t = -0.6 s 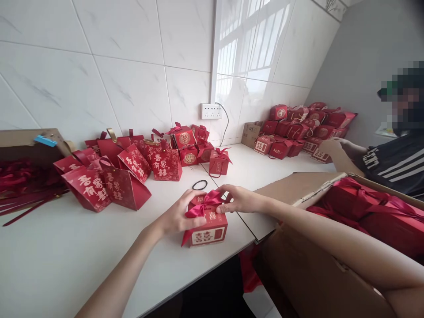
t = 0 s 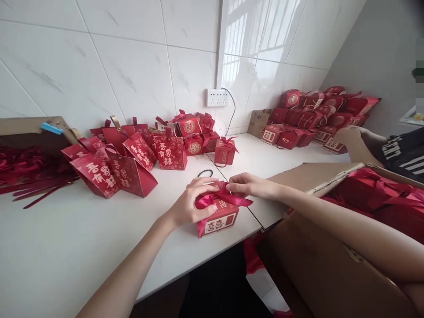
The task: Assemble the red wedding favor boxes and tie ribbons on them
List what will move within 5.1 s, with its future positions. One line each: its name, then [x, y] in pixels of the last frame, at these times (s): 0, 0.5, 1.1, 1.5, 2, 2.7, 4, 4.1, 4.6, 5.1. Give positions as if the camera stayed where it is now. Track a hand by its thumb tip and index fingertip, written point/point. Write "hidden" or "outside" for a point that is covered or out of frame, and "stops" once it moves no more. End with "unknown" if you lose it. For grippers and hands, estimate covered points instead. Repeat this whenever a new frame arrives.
red favor box with ribbon bow: [218, 211] [219, 217] [219, 216] [218, 214] [220, 216] [221, 203] [226, 216] [226, 216] [227, 223] [231, 223]
left hand: [214, 209]/[221, 194] [221, 205]/[222, 194] [221, 202]/[221, 203] [207, 193]/[194, 202] [205, 194]/[193, 208] [210, 200]/[197, 215] [224, 208]/[223, 211] [224, 208]/[223, 211] [225, 208]/[225, 211] [230, 209]/[230, 213]
right hand: [223, 192]/[236, 196] [229, 211]/[251, 213] [238, 205]/[234, 195] [229, 206]/[243, 209] [233, 206]/[238, 211] [205, 236]/[210, 223] [207, 257]/[214, 260] [206, 264]/[213, 263] [239, 228]/[264, 242] [246, 219]/[266, 240]

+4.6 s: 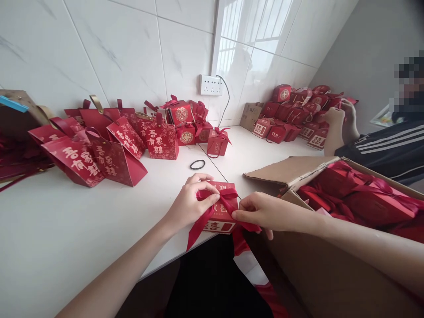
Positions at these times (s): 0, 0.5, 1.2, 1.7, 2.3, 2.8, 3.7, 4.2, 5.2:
red favor box with ribbon bow: [219, 208] [223, 209] [224, 209] [223, 211] [224, 211] [236, 193] outside hidden outside
left hand: [218, 194]/[218, 197] [223, 196]/[223, 199] [221, 193]/[219, 186] [209, 188]/[197, 202] [209, 188]/[199, 202] [239, 217]/[251, 214] [298, 196]/[295, 196] [319, 225]/[324, 217] unknown
right hand: [231, 213]/[253, 224] [238, 203]/[255, 223] [230, 200]/[244, 211] [234, 200]/[249, 209] [244, 213]/[260, 210] [242, 215]/[245, 170] outside/[404, 210] unknown

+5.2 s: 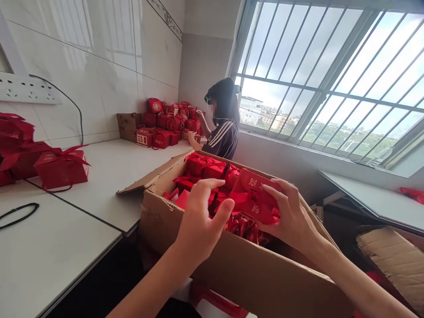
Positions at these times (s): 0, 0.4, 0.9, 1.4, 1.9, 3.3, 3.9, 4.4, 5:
red favor box with ribbon bow: [254, 196] [252, 203] [255, 205] [255, 217] [277, 197] [184, 177] hidden hidden hidden
left hand: [232, 200]/[226, 187] [250, 236]/[255, 222] [247, 215]/[237, 196] [235, 192]/[234, 189] [219, 207]/[216, 214] unknown
right hand: [255, 213]/[263, 185] [253, 221]/[260, 191] [254, 226]/[261, 193] [261, 238]/[266, 202] [290, 196]/[273, 195] [169, 183]/[169, 175] outside outside outside

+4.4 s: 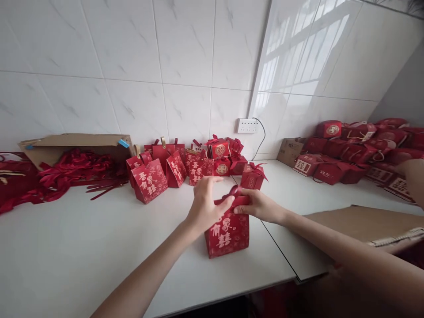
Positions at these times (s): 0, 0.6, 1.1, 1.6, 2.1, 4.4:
red floral tapered favor box: [227, 227] [234, 229] [233, 228] [233, 230] [234, 229] outside
left hand: [227, 198]/[224, 186] [225, 205]/[235, 196] [225, 205]/[235, 195] [226, 204]/[231, 195] [227, 203]/[231, 196] [384, 237]/[377, 233]
right hand: [233, 210]/[231, 204] [232, 210]/[236, 210] [231, 206]/[234, 212] [234, 208]/[231, 211] [234, 208]/[234, 210] outside

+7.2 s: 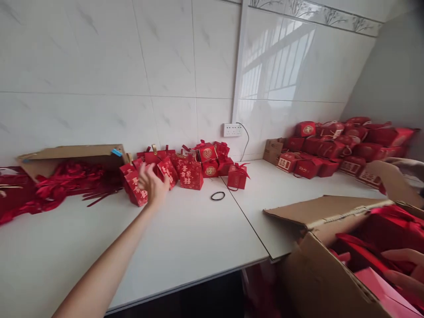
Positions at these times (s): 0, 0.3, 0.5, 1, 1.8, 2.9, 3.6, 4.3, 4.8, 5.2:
red floral tapered favor box: [136, 185] [143, 186] [164, 209] [231, 214] [233, 214] [232, 216] [257, 201] [319, 257] [323, 238] [423, 263]
left hand: [167, 176]/[156, 166] [136, 184]/[133, 184] [154, 200]/[153, 201] [223, 201]/[221, 203] [227, 200]/[233, 189] [229, 198]/[234, 193] [248, 219]/[241, 191] [297, 260]/[288, 218] [282, 220]/[287, 210] [342, 250]/[369, 250]

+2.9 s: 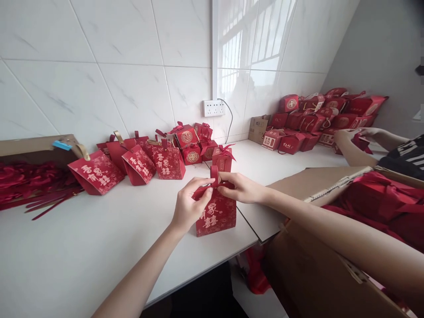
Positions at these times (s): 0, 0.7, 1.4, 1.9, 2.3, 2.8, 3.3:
red floral tapered favor box: [215, 208] [244, 189] [333, 264] [335, 233] outside hidden hidden
left hand: [211, 187]/[216, 180] [233, 213]/[222, 179] [309, 285]/[290, 216] [279, 217]/[282, 198] [362, 248]/[393, 241] unknown
right hand: [220, 188]/[220, 190] [272, 162]/[271, 166] [344, 211]/[310, 186] [371, 196]/[316, 206] outside unknown

